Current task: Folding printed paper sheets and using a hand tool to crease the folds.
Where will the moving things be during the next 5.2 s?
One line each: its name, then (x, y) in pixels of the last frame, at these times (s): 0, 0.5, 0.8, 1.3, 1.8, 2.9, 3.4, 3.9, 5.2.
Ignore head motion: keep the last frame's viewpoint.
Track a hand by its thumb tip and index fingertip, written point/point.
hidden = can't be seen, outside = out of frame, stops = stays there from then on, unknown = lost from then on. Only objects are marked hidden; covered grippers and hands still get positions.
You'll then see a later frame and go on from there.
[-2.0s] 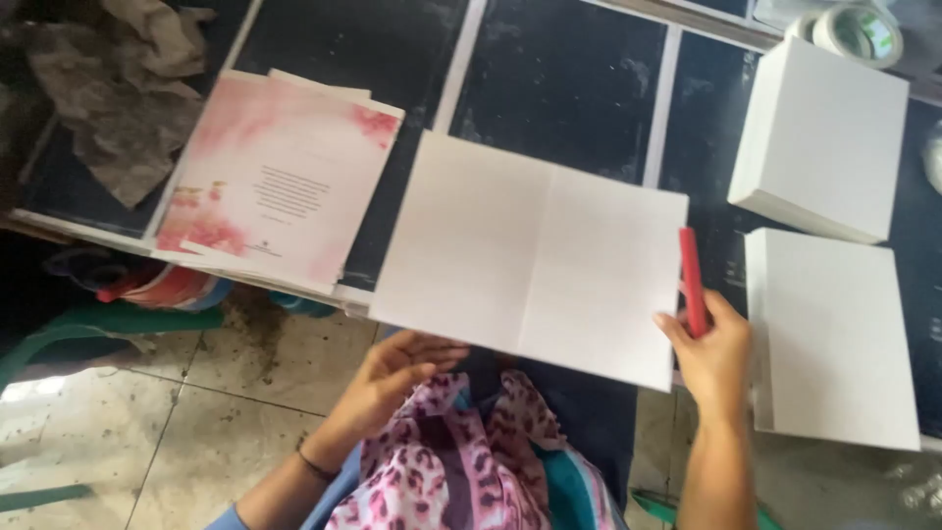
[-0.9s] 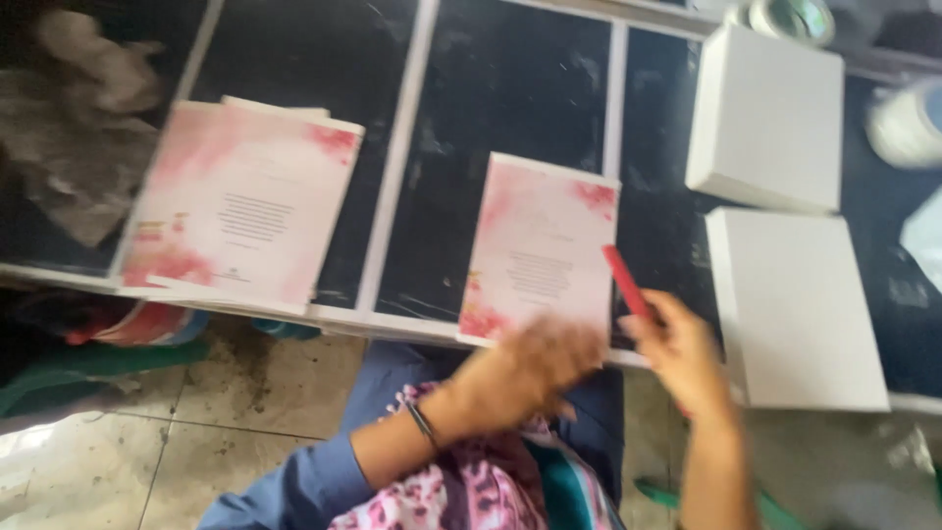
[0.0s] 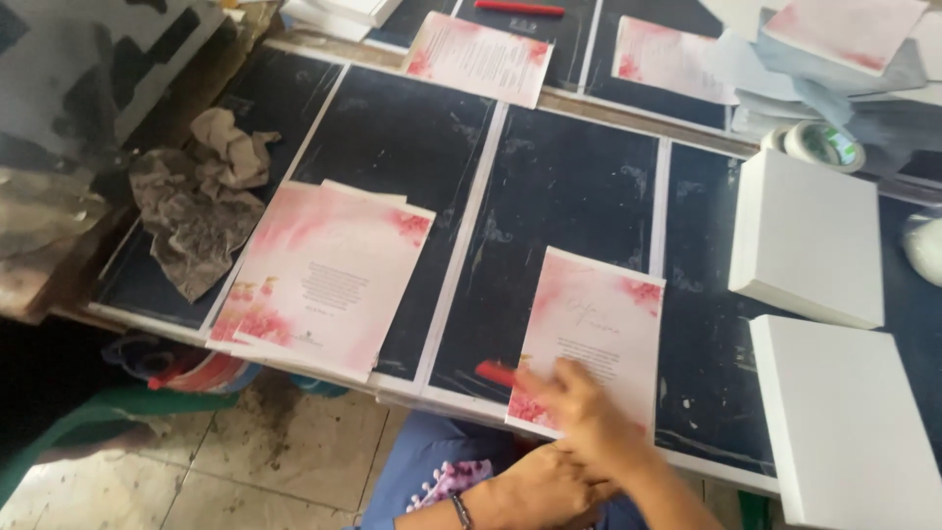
red creasing stick: (552, 392) (621, 369) (660, 357) (717, 370) (693, 367) (687, 389) (490, 404) (504, 399) outside
pink floral folded card: (589, 343) (588, 345) (604, 348) (350, 277) (319, 278) stops
pink floral folded card: (478, 59) (478, 59) (478, 59) (478, 59) (485, 53) (573, 372) (560, 396) (556, 392) (545, 347)
left hand: (597, 503)/(620, 484) (512, 398)/(498, 353) (546, 404)/(531, 351) (286, 313)/(231, 270) (528, 114)/(534, 123) (464, 370)/(479, 357) (464, 423)/(474, 401) (467, 432)/(477, 411) (400, 387)/(414, 365)
right hand: (520, 370)/(548, 402) (615, 435)/(564, 397) (668, 378)/(661, 339) (690, 379)/(720, 365) (680, 379)/(705, 368) (665, 405)/(667, 395) (469, 434)/(478, 421) (481, 433)/(485, 427) (891, 446)/outside

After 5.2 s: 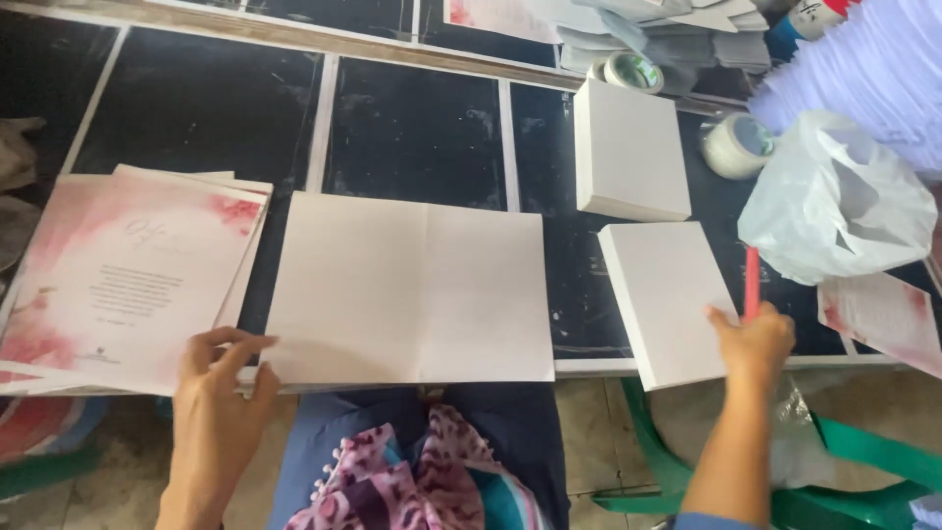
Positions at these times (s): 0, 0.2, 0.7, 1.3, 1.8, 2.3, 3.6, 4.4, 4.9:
red creasing stick: (752, 287) (755, 288) (663, 344) (583, 318) (579, 312) (561, 294) (571, 285) (531, 272) (509, 265)
pink floral folded card: (412, 291) (414, 287) (401, 281) (411, 288) (420, 287) (418, 287) (460, 285) stops
white insert sheet: (674, 300) (679, 298) (583, 274) (494, 284) (495, 283) (488, 291) hidden hidden hidden
left hand: (263, 368)/(275, 342) (265, 353)/(267, 324) (419, 347)/(421, 326) (419, 354)/(420, 332) (420, 354)/(419, 331) (425, 396)/(438, 396) (501, 443)/(522, 377) (331, 331)/(336, 305) (417, 337)/(390, 295)
right hand: (707, 308)/(747, 321) (715, 310)/(753, 326) (624, 336)/(645, 309) (543, 318)/(560, 297) (543, 317)/(559, 299) (534, 325)/(554, 310) (578, 301)/(573, 270) (501, 268)/(487, 257) (530, 287)/(513, 256)

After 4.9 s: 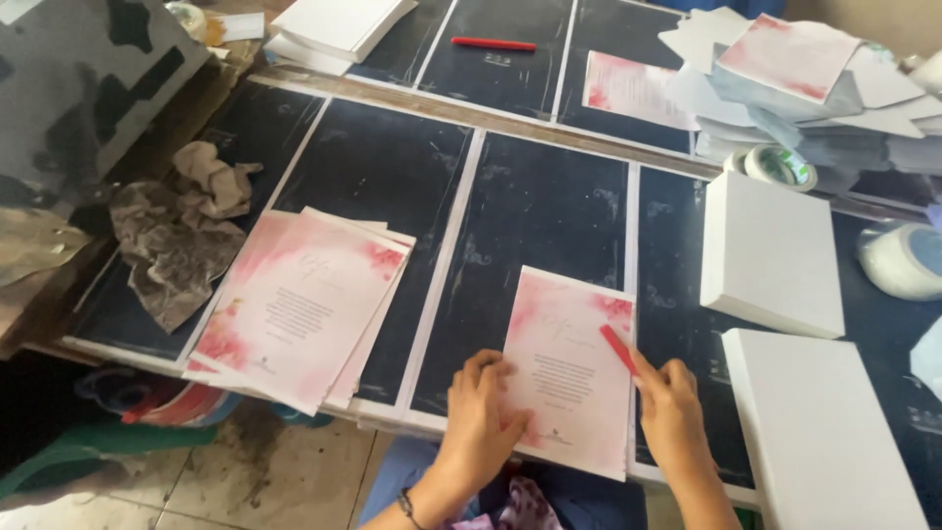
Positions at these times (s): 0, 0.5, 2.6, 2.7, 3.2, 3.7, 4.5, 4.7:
red creasing stick: (624, 358) (623, 317) (627, 124) (595, 158) (523, 394) (571, 403) (813, 435) (930, 452)
pink floral folded card: (568, 371) (577, 365) (319, 306) stops
pink floral folded card: (640, 90) (640, 90) (599, 82) (567, 105) (509, 322) (514, 387) (535, 380) (537, 381)
white insert sheet: hidden hidden hidden hidden (806, 438) (806, 438) (827, 447) (814, 433)
left hand: (522, 417)/(504, 369) (541, 395)/(514, 343) (488, 381)/(499, 363) (487, 377)/(501, 358) (443, 351)/(458, 330) (453, 427)/(461, 393) (402, 429)/(417, 397) (398, 431)/(416, 397)
right hand: (643, 385)/(630, 350) (616, 334)/(640, 320) (621, 125)/(623, 117) (596, 154)/(595, 156) (509, 429)/(506, 390) (566, 418)/(566, 423) (771, 459)/(802, 464) (862, 466)/(917, 486)

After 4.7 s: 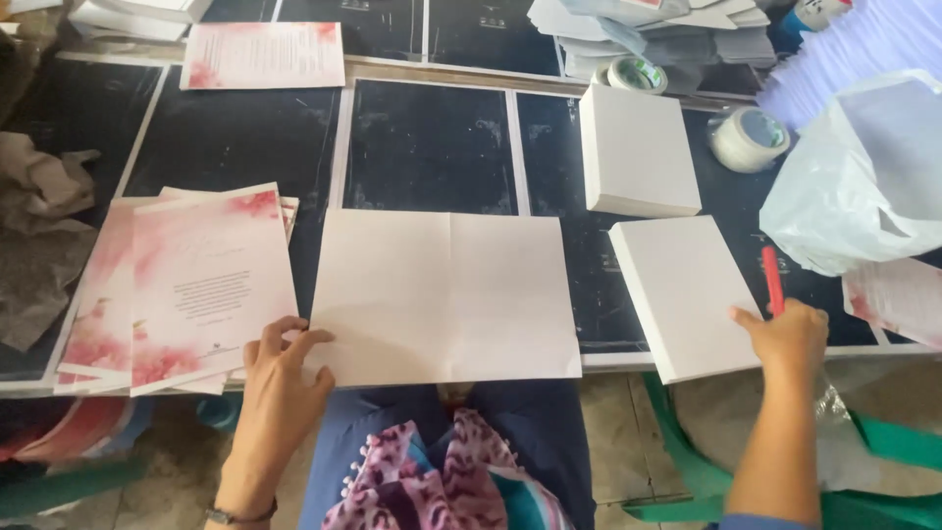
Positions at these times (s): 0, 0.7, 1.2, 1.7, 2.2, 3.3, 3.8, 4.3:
red creasing stick: (774, 284) (678, 341) (609, 323) (604, 315) (586, 299) (557, 309) (449, 317) hidden
pink floral folded card: (446, 297) (421, 290) (437, 296) (446, 291) (442, 288) (480, 284) (477, 284) (197, 269)
white insert sheet: (693, 294) (587, 277) (509, 284) (513, 284) (510, 290) hidden hidden hidden
left hand: (318, 374)/(330, 340) (432, 352)/(435, 331) (451, 352)/(445, 334) (447, 362)/(443, 336) (446, 364)/(456, 347) (500, 359)/(494, 296) (506, 432)/(526, 399) (367, 333)/(367, 310)
right hand: (730, 310)/(770, 314) (630, 332)/(649, 309) (569, 321)/(582, 304) (564, 328)/(583, 308) (560, 329)/(573, 313) (537, 351)/(557, 309) (442, 315)/(427, 306) (515, 281)/(503, 266)

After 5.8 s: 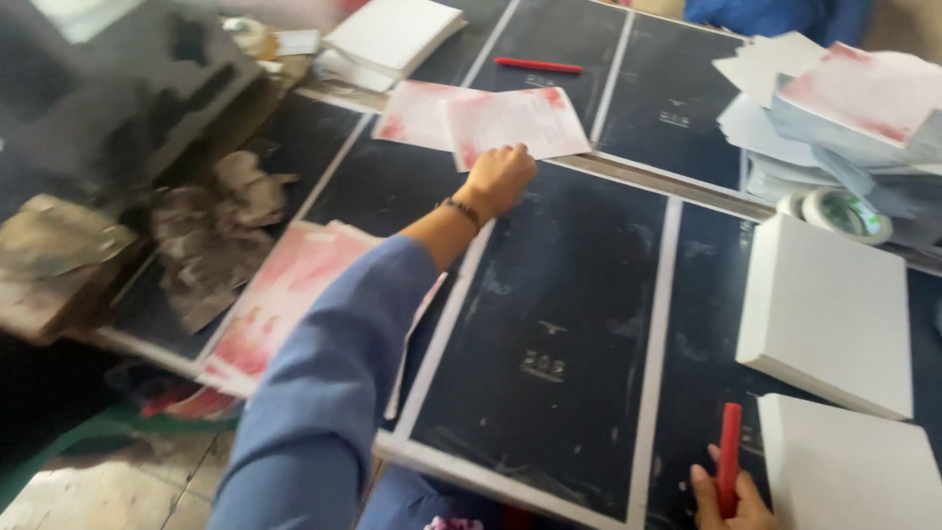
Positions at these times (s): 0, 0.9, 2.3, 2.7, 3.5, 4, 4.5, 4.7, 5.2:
red creasing stick: (729, 459) (665, 516) (543, 476) (545, 475) (782, 521) outside outside outside outside
pink floral folded card: (515, 125) (600, 420) (565, 417) (562, 417) (568, 403) (550, 427) (558, 431) (558, 431) (543, 416)
white insert sheet: hidden hidden outside outside outside outside (905, 529) (854, 479) (641, 450)
left hand: (517, 169)/(519, 175) (534, 387)/(539, 393) outside/(515, 528) (503, 529)/(523, 521) (408, 444)/(407, 438) (398, 445)/(391, 436) (427, 429)/(427, 413) (498, 471)/(507, 457) (534, 486)/(543, 464)
right hand: (698, 469)/(713, 450) outside/(662, 501) (524, 515)/(555, 511) (539, 512)/(557, 518) outside outside outside outside (694, 510)/(731, 477)

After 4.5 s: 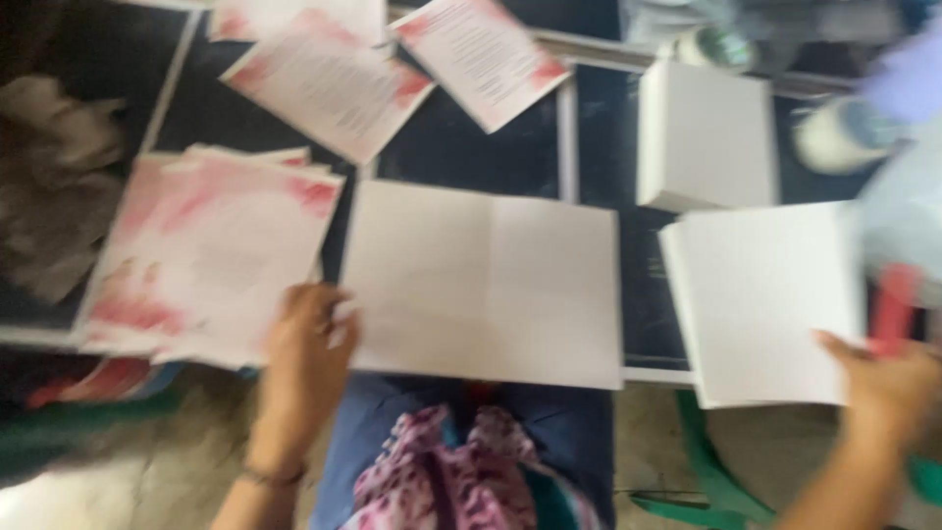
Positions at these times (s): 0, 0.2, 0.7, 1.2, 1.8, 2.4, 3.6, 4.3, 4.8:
red creasing stick: (892, 314) (799, 419) (675, 317) (661, 321) (632, 297) (617, 291) (523, 185) (503, 331) (597, 221)
pink floral folded card: (483, 284) (483, 284) (470, 280) (473, 280) (478, 276) (474, 274) (515, 281) (511, 276) (455, 281)
white insert sheet: (774, 302) (737, 273) (560, 280) (551, 282) (552, 286) (543, 283) hidden hidden hidden
left hand: (356, 315)/(352, 300) (432, 331)/(439, 316) (473, 342)/(478, 320) (470, 343)/(476, 323) (472, 354)/(483, 334) (382, 390)/(365, 335) (521, 420)/(549, 383) (447, 346)/(440, 298) (379, 318)/(388, 272)
right hand: (820, 336)/(859, 352) (785, 347)/(789, 351) (612, 319)/(639, 285) (604, 319)/(624, 296) (597, 323)/(624, 294) (586, 319)/(611, 293) (539, 198)/(530, 178) (533, 341)/(513, 312) (565, 247)/(586, 229)

